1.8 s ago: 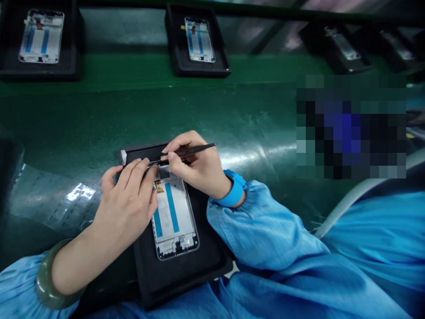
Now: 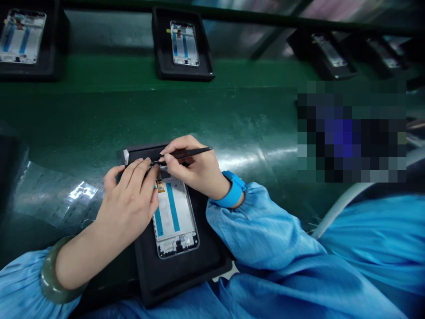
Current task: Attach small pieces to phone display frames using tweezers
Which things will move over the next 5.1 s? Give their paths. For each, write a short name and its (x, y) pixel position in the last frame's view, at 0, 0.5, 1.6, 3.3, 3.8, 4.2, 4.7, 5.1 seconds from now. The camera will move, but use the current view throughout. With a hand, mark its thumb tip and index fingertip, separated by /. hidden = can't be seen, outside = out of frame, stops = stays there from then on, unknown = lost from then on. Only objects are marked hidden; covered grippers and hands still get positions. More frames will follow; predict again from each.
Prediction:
black tweezers: (185, 154) (185, 151) (194, 135) (193, 164) (185, 151) (197, 158) (191, 173) (189, 175)
clear plastic sheet of small pieces: (60, 199) (60, 199) (60, 199) (100, 222) (52, 190) stops
left hand: (154, 188)/(159, 167) (154, 188)/(159, 166) (154, 217)/(156, 185) (106, 208)/(105, 188) (152, 176)/(147, 162) stops
right hand: (167, 157)/(166, 156) (167, 155)/(166, 150) (175, 133)/(179, 132) (171, 168)/(172, 162) (166, 157)/(167, 153) (173, 162)/(176, 158) (170, 174)/(169, 173) (170, 174)/(166, 173)

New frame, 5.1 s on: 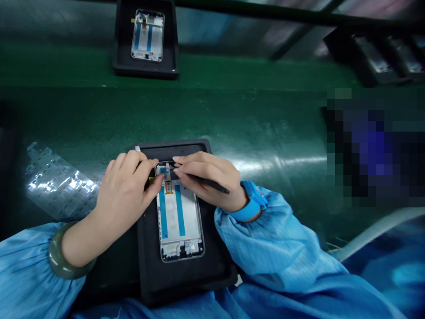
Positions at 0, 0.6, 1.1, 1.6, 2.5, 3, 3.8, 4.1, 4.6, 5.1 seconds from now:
black tweezers: (201, 180) (207, 186) (205, 178) (209, 159) (184, 149) (196, 142) (145, 172) (206, 138) (197, 146) (183, 153)
right hand: (180, 177)/(176, 175) (183, 180)/(178, 181) (180, 176)/(180, 174) (183, 162)/(187, 154) (171, 157)/(167, 158) (175, 153)/(176, 149) (156, 167)/(147, 174) (179, 147)/(185, 143) (178, 155)/(177, 153) (172, 160)/(168, 162)

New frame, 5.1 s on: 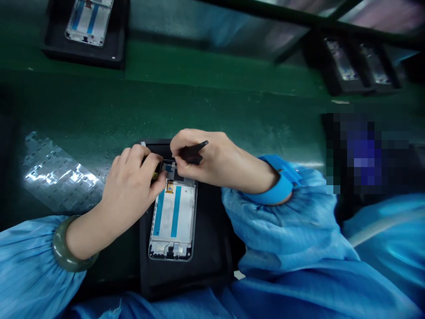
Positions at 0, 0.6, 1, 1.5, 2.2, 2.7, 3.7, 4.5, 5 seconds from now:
black tweezers: (191, 152) (227, 162) (217, 179) (217, 180) (229, 166) (273, 141) (292, 144) (244, 138) (247, 135)
phone display frame with blue strips: (174, 210) (171, 212) (174, 212) (174, 212) (175, 213) (211, 236) (305, 231) (240, 228) (270, 230)
black foam tray: (185, 220) (185, 220) (185, 220) (185, 220) (185, 220) (185, 220) (185, 220) (217, 213) (217, 206)
left hand: (160, 170)/(157, 162) (160, 170)/(165, 157) (160, 171)/(164, 156) (161, 171)/(164, 157) (160, 171)/(164, 157) (185, 179)/(184, 172) (211, 211)/(256, 230) (223, 195)/(222, 169) (242, 234)/(246, 200)
right hand: (179, 158)/(175, 160) (194, 163)/(200, 160) (189, 176)/(194, 173) (189, 177)/(193, 173) (201, 163)/(205, 159) (270, 132)/(251, 129) (286, 137)/(267, 131) (234, 142)/(231, 135) (237, 139)/(235, 137)

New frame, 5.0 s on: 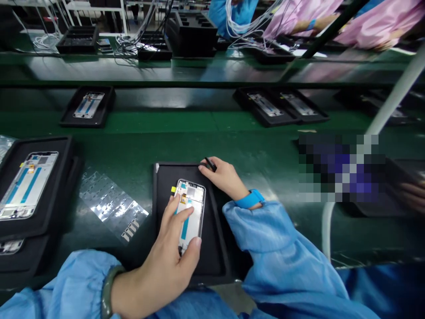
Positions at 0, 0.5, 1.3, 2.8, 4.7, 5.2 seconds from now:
black tweezers: (209, 164) (200, 121) (136, 180) (189, 173) (276, 190) (273, 197)
phone display frame with blue strips: (188, 218) (155, 114) (145, 113) stops
black foam tray: (189, 223) (158, 116) (148, 113) stops
clear plastic sheet of small pieces: (113, 206) (113, 206) (109, 171) (215, 166) stops
phone display frame with blue strips: (89, 105) (89, 105) (81, 104) (151, 164) (141, 234) (141, 234)
black foam tray: (88, 107) (88, 107) (81, 105) (157, 170) (145, 223) (145, 223)
phone display frame with blue strips: (27, 185) (27, 185) hidden (35, 231) hidden hidden
black foam tray: (32, 188) (32, 188) (32, 188) (47, 226) hidden hidden
left hand: (191, 235)/(192, 207) (81, 169)/(85, 157) (94, 114)/(88, 119) (117, 217)/(126, 190) (156, 133)/(148, 125) (229, 209)/(236, 200)
right hand: (201, 167)/(203, 166) (193, 122)/(190, 122) (132, 186)/(127, 178) (179, 178)/(188, 166) (256, 183)/(260, 182) (251, 191)/(255, 187)

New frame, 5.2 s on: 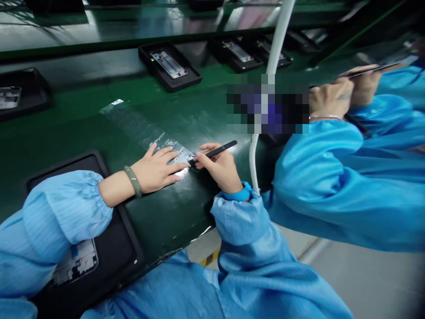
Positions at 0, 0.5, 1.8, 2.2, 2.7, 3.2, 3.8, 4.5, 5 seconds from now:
black tweezers: (214, 152) (213, 150) (147, 169) (130, 158) (100, 160) (102, 168) stops
phone display frame with blue strips: (74, 257) (74, 257) (74, 257) (65, 232) (102, 224) stops
black foam tray: (86, 232) (86, 232) (86, 232) (86, 228) (110, 210) stops
left hand: (180, 178)/(186, 165) (182, 184)/(190, 168) (101, 177)/(106, 183) (88, 194)/(97, 186) (92, 214)/(83, 197) (91, 215)/(86, 199) (88, 214)/(86, 198) (89, 214)/(86, 198) (89, 213)/(89, 194)
right hand: (196, 153)/(200, 148) (198, 149)/(200, 144) (113, 173)/(113, 158) (105, 165)/(109, 154) (78, 172)/(94, 163) (83, 181)/(92, 176) stops

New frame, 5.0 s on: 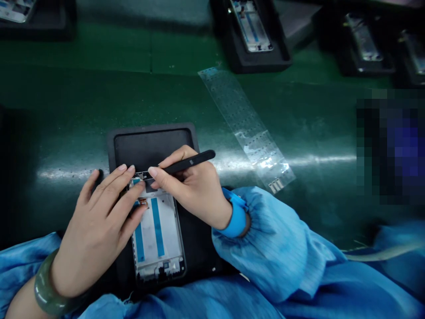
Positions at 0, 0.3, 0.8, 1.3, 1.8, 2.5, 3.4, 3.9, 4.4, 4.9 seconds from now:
black tweezers: (181, 165) (179, 168) (182, 154) (174, 164) (173, 169) (172, 171) (170, 177) (171, 174) (165, 184) (164, 170)
right hand: (150, 172)/(160, 169) (148, 174)/(157, 171) (148, 164)/(155, 154) (149, 168)/(150, 164) (149, 172)/(148, 169) (145, 174)/(146, 169) (144, 179)/(142, 173) (146, 175)/(145, 171) (145, 178)/(139, 180) (140, 172)/(141, 167)

